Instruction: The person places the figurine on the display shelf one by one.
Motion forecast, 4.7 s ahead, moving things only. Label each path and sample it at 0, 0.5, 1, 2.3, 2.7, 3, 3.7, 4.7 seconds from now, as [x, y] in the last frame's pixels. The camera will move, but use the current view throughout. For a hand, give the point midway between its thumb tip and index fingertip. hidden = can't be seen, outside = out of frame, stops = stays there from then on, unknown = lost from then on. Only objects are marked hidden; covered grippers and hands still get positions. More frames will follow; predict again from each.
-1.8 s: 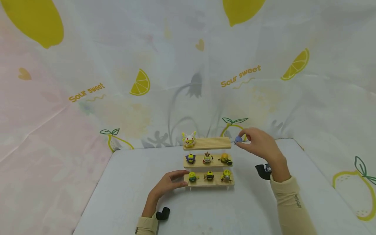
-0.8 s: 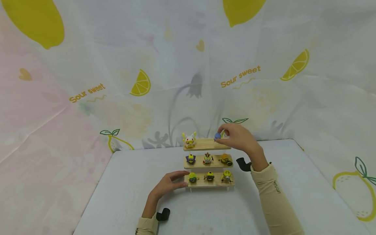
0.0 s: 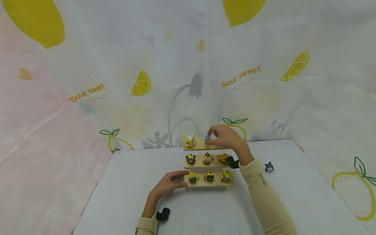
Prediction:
right hand: [204, 141] [203, 143] [201, 143] [224, 142] [232, 147] [237, 151] [252, 161] [265, 165]

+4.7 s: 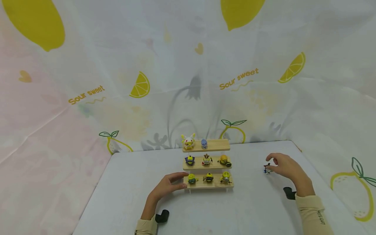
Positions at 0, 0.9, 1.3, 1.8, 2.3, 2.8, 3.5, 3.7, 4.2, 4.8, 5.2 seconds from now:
dark purple and white figurine: [267, 169] [267, 169] [267, 168] [267, 168] [267, 164] [265, 156] [257, 144] [253, 140] [243, 135] [230, 135] [225, 138]
right hand: [264, 166] [267, 166] [267, 166] [267, 166] [266, 161] [265, 153] [257, 141] [254, 137] [243, 131] [229, 130] [223, 133]

